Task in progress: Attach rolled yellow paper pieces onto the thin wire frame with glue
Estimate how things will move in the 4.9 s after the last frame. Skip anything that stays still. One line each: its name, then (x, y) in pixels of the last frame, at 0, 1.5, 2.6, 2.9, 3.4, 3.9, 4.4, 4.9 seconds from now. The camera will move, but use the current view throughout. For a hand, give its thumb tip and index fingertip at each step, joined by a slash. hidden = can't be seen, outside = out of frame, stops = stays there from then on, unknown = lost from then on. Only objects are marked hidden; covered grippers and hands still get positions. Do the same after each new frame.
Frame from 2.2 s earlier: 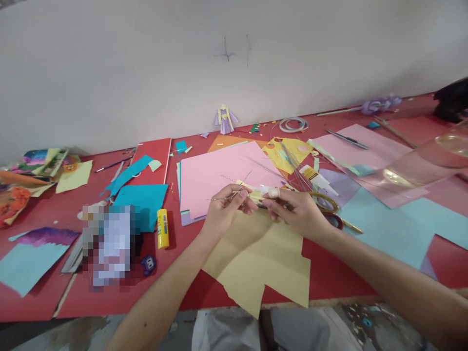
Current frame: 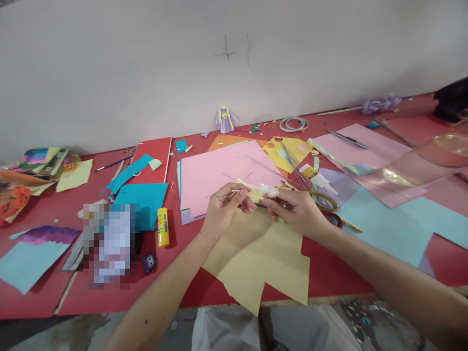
left hand: (247, 188)/(250, 192) (247, 190)/(250, 193) (248, 189)/(250, 193) (248, 189)/(251, 193) (249, 190)/(250, 193) (251, 191)/(254, 195) (253, 194)/(255, 196) (257, 198)/(256, 201)
right hand: (263, 200)/(268, 211) (263, 200)/(271, 214) (264, 199)/(266, 209) (262, 202)/(259, 198) (261, 204)/(260, 200) (262, 202)/(261, 205) stops

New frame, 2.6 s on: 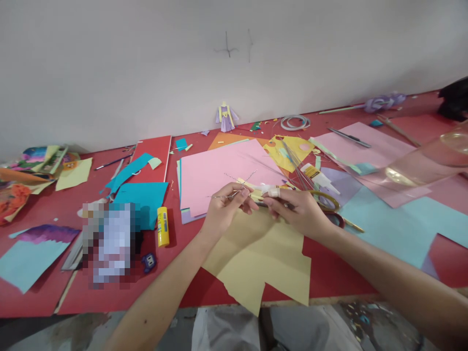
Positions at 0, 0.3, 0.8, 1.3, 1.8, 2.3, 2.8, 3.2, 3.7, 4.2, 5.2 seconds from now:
thin wire frame with rolled yellow paper: (244, 187) (244, 187) (244, 187) (247, 188) (246, 188) (248, 191) (249, 192) (249, 192) (249, 191) (247, 188) (249, 200)
left hand: (249, 189)/(251, 193) (250, 189)/(252, 193) (250, 189)/(251, 193) (253, 191)/(255, 195) (254, 193)/(256, 196) (258, 197)/(257, 201) (259, 199)/(258, 204) (259, 199)/(258, 204) (259, 198)/(258, 205) (252, 191)/(260, 200) (259, 201)/(258, 209)
right hand: (265, 199)/(267, 209) (263, 202)/(260, 197) (262, 204)/(261, 199) (263, 202)/(262, 205) (265, 201)/(262, 205) (263, 202)/(262, 206) (263, 203)/(261, 206) (265, 204)/(261, 206) (264, 203)/(262, 208) (264, 202)/(264, 209) (267, 205)/(265, 211)

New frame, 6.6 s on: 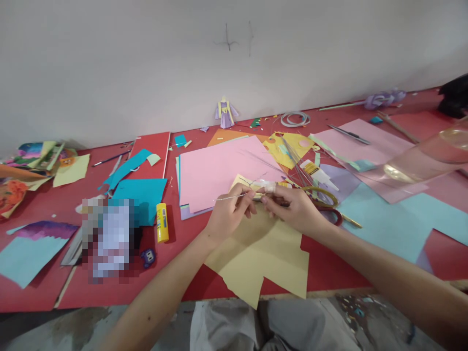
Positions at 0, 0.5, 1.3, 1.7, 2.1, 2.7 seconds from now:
thin wire frame with rolled yellow paper: (247, 191) (231, 180) (222, 190) stops
left hand: (256, 193)/(255, 199) (242, 179)/(241, 190) (233, 191)/(223, 202) (226, 190)/(213, 204) (262, 272)/(255, 252) (257, 294)/(272, 265)
right hand: (262, 198)/(262, 205) (260, 199)/(260, 201) (264, 192)/(265, 197) (268, 186)/(271, 191) (267, 185)/(268, 191) (284, 185)/(281, 182)

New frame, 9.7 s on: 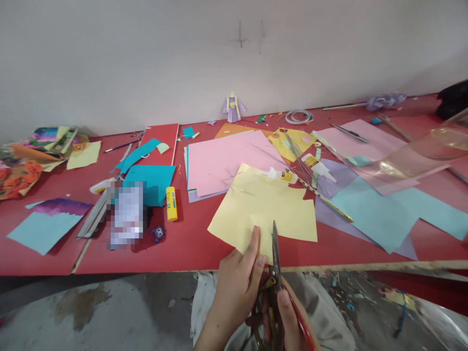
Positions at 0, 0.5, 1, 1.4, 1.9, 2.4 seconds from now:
large pale yellow paper sheet: (263, 212) (264, 213) (263, 213) (262, 212) (252, 207) (247, 206)
left hand: (257, 255)/(253, 227) (259, 257)/(257, 230) (260, 258)/(258, 231) (257, 257)/(256, 229) (240, 240)/(239, 224) (227, 228)/(231, 221)

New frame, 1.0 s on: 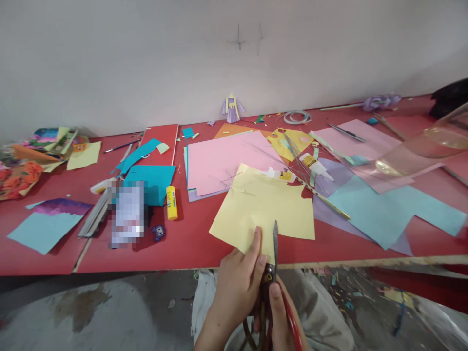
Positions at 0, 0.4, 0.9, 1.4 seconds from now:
large pale yellow paper sheet: (262, 211) (261, 210) (251, 205) (247, 204)
left hand: (259, 255)/(257, 228) (257, 254)/(255, 227) (239, 237)/(239, 222) (227, 226)/(230, 219)
right hand: (269, 279)/(251, 274) (278, 287)/(259, 276) unknown

